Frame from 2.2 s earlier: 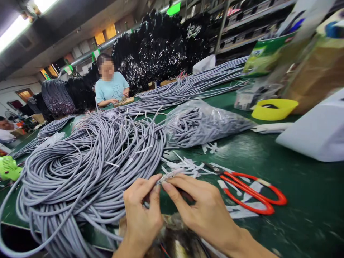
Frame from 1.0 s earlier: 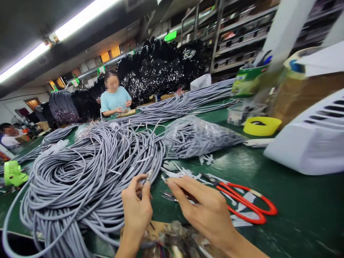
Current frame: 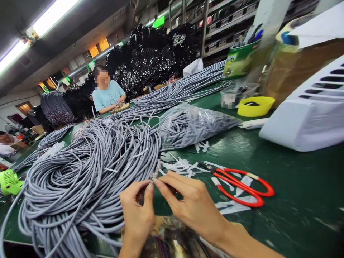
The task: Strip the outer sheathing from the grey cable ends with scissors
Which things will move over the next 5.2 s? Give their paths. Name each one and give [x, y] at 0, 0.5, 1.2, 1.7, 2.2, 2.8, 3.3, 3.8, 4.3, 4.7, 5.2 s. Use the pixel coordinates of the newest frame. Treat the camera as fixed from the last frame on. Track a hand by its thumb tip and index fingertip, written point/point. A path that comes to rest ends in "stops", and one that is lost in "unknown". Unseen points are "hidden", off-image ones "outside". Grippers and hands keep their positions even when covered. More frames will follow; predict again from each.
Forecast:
grey cable with stripped end: [151, 183] [147, 182] [142, 182] [149, 183] [147, 185] [143, 190] [138, 189] [139, 181] [144, 185] [145, 186] [146, 180]
left hand: [151, 183]/[156, 183] [148, 182]/[153, 183] [144, 178]/[149, 191] [147, 184]/[155, 187] [148, 184]/[155, 182] [145, 187]/[149, 199] [134, 181]/[134, 194] [142, 179]/[149, 183] [149, 185]/[149, 182] [149, 186]/[150, 183] [148, 183]/[153, 182]
right hand: [159, 178]/[157, 187] [158, 178]/[156, 188] [161, 180]/[159, 187] [158, 180]/[156, 191] [156, 184]/[153, 192] [149, 186]/[152, 202] [150, 211]/[146, 215] [158, 177]/[156, 182] [159, 185]/[154, 189] [160, 183]/[155, 190] [158, 228]/[155, 234]

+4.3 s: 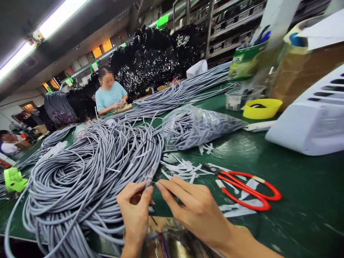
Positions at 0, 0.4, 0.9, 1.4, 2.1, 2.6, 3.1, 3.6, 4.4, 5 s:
grey cable with stripped end: [148, 186] [148, 186] [150, 180] [146, 187] [148, 190] [146, 191] [149, 192] [151, 193] [146, 186] [147, 185]
left hand: [153, 186]/[152, 183] [152, 187]/[153, 184] [151, 183]/[156, 182] [148, 184]/[148, 204] [151, 187]/[154, 197] [144, 189]/[150, 192] unknown
right hand: [164, 185]/[157, 189] [164, 183]/[159, 190] [162, 228]/[159, 234] [160, 181]/[156, 185] [161, 191]/[157, 198] [156, 198]/[153, 205] [158, 228]/[160, 230] [157, 185]/[158, 195] [170, 184]/[163, 188] [170, 184]/[163, 186]

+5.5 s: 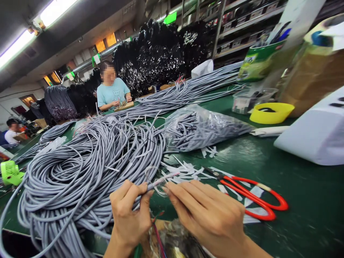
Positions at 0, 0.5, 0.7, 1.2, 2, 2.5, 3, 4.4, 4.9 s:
grey cable with stripped end: [148, 188] [148, 188] [149, 188] [154, 190] [160, 187] [147, 182] [149, 194] [156, 194] [150, 191]
left hand: [144, 189]/[150, 193] [145, 189]/[151, 192] [145, 189]/[150, 192] [150, 192]/[156, 193] [148, 191]/[163, 187] [143, 181]/[153, 183] [154, 193]/[140, 195] [158, 193]/[150, 186] [151, 189]/[148, 187]
right hand: [172, 187]/[164, 189] [169, 187]/[163, 187] [170, 188]/[164, 190] [162, 183]/[163, 198] [164, 183]/[165, 194] [170, 208]/[164, 215] [150, 187]/[159, 193] [169, 169]/[172, 177] [160, 183]/[155, 178]

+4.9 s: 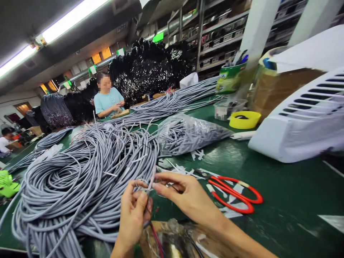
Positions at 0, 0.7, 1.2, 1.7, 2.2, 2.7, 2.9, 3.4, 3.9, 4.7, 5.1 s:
grey cable with stripped end: [147, 191] [140, 190] [148, 193] [151, 195] [149, 203] [145, 193] [137, 192] [146, 192] [146, 197] [160, 197] [155, 191]
left hand: [148, 189]/[145, 188] [142, 192]/[137, 195] [146, 195]/[146, 197] [150, 196]/[153, 195] [147, 197]/[143, 183] [148, 194]/[149, 194] [139, 189]/[143, 189] [144, 187]/[152, 192] [144, 194]/[147, 183] [157, 196]/[167, 190] [152, 194]/[160, 188]
right hand: [156, 183]/[151, 180] [157, 191]/[155, 188] [163, 194]/[157, 195] [180, 176]/[177, 178] [155, 207]/[143, 177] [150, 193]/[150, 187] [164, 174]/[164, 174] [155, 191]/[150, 199] [158, 175]/[159, 182] [163, 184]/[180, 202] [158, 184]/[176, 204]

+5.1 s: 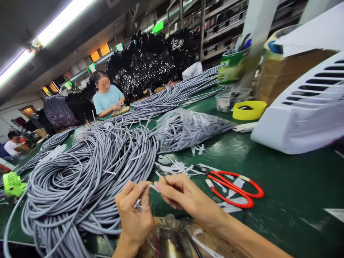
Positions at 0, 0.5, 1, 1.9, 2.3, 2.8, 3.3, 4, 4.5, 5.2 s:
grey cable with stripped end: [149, 188] [148, 189] [149, 185] [138, 189] [145, 187] [140, 181] [137, 186] [134, 186] [134, 185] [140, 185]
small black snips: [168, 191] [168, 191] [168, 191] [168, 191] [168, 191] [168, 191] [168, 191] [167, 182] [161, 183] [152, 185]
left hand: [147, 191]/[155, 185] [144, 190]/[152, 183] [150, 187]/[155, 187] [140, 189]/[141, 180] [145, 189]/[146, 183] [140, 183]/[142, 179] [140, 185]/[141, 182] [136, 183]/[141, 191] [136, 184]/[139, 196] [145, 185]/[148, 178]
right hand: [150, 182]/[169, 200] [148, 178]/[166, 194] [156, 183]/[158, 193] [160, 182]/[164, 188] [158, 184]/[151, 190] [161, 189]/[163, 200] [180, 188]/[174, 192] [171, 180]/[164, 177] [146, 187]/[148, 186] [145, 178]/[153, 190]

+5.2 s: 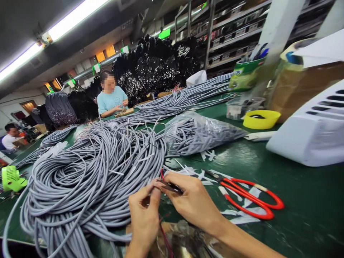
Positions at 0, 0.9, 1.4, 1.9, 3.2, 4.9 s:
grey cable with stripped end: [154, 188] [146, 196] [152, 189] [149, 195] [155, 196] hidden
red-handled scissors: [243, 193] [243, 193] [243, 193] [243, 193] [188, 201] [223, 189]
small black snips: [174, 188] [173, 193] [177, 189] [172, 185] [186, 192] [195, 198]
left hand: [161, 188]/[162, 181] [140, 180]/[151, 192] [159, 190]/[155, 187] [151, 185]/[147, 188] [154, 194]/[162, 199] unknown
right hand: [160, 181]/[169, 195] [156, 187]/[160, 200] [158, 187]/[161, 196] [155, 182]/[158, 193] [182, 195]/[177, 196] [205, 173]/[211, 181]

